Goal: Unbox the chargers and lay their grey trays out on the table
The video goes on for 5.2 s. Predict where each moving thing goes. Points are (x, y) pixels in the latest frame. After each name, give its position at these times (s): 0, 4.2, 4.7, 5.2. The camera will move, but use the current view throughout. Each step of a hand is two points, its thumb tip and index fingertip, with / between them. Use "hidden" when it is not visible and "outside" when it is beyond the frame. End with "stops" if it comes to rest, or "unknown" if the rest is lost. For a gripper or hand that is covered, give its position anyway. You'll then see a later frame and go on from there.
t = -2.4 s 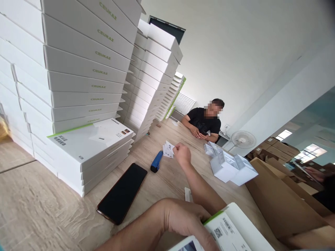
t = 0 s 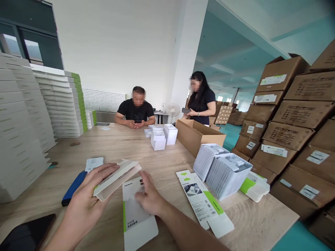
opened white and green charger box: (118, 179) (123, 150) stops
small bunch of grey trays: hidden (158, 121) (158, 124) (173, 114)
right hand: (137, 195)/(140, 171) (153, 153)/(154, 148) (156, 133)/(163, 128) (176, 134)/(161, 115)

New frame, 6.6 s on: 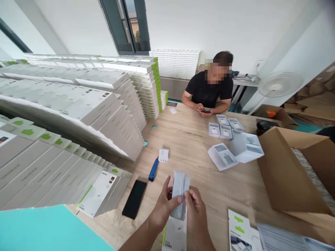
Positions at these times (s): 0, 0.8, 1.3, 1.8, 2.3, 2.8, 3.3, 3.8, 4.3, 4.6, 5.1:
small bunch of grey trays: (180, 195) (177, 169) (185, 184) (178, 179) (172, 176) (177, 177) (193, 181) (186, 172) (201, 183) (202, 186) (202, 175)
grey plastic tray: hidden hidden hidden hidden hidden hidden hidden (215, 172) (244, 179) stops
short stack of grey trays: (222, 157) (222, 157) (222, 157) (222, 157) (190, 138) stops
left hand: (180, 197)/(171, 176) (181, 174)/(176, 164) (187, 182)/(183, 172) unknown
right hand: (187, 191)/(184, 193) (182, 168)/(181, 175) (191, 178)/(187, 182) (214, 166)/(224, 160) (190, 144)/(195, 135) (182, 174)/(177, 181) (200, 180)/(196, 182) (204, 170)/(202, 170) (201, 177)/(195, 182) (201, 180)/(198, 185) (203, 173)/(199, 177)

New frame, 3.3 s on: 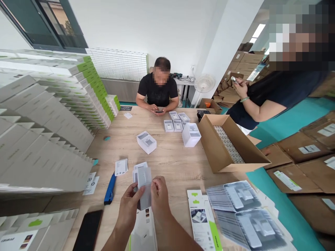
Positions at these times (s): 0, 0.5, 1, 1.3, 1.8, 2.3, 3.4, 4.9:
small bunch of grey trays: (144, 188) (138, 181) (149, 186) (150, 189) (149, 179) (138, 182) (153, 191) hidden
grey plastic tray: hidden (160, 171) (172, 170) stops
grey plastic tray: hidden hidden hidden hidden hidden (175, 167) (179, 172) (179, 172)
left hand: (143, 186)/(141, 182) (138, 180)/(138, 178) (151, 183)/(149, 182) (151, 185)/(150, 183) (152, 176)/(145, 165) (138, 177)/(139, 174) (153, 187)/(153, 186) (144, 166)/(142, 167)
right hand: (154, 182)/(150, 186) (161, 169)/(160, 169) (153, 178)/(150, 186) (155, 182)/(153, 188) (155, 175)/(152, 180) (180, 159)/(179, 163) (156, 183)/(153, 190) (186, 171)/(191, 162)

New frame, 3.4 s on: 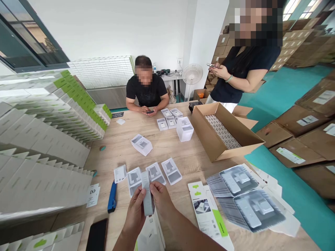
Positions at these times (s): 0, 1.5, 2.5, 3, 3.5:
grey plastic tray: (135, 180) (135, 180) (135, 180) (149, 164) (147, 166)
grey plastic tray: (171, 171) (171, 171) (175, 162) (175, 159) (175, 157)
grey plastic tray: hidden (185, 160) (187, 155) stops
grey plastic tray: hidden (140, 181) (139, 168) (134, 167) (134, 167)
left hand: (146, 189)/(147, 187) (141, 169)/(139, 170) (144, 169)/(138, 166) (160, 181)/(152, 166) (137, 201)/(130, 196)
right hand: (150, 184)/(148, 192) (184, 166)/(187, 157) (180, 176)/(179, 162) (183, 171)/(179, 159) (173, 194)/(171, 182)

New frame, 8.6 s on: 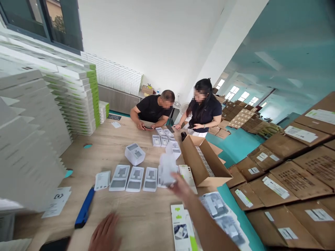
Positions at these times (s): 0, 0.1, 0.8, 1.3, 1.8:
thick stack of grey trays: (168, 169) (152, 201) outside outside outside
right hand: (171, 172)/(170, 170) (156, 205)/(156, 196) outside outside outside

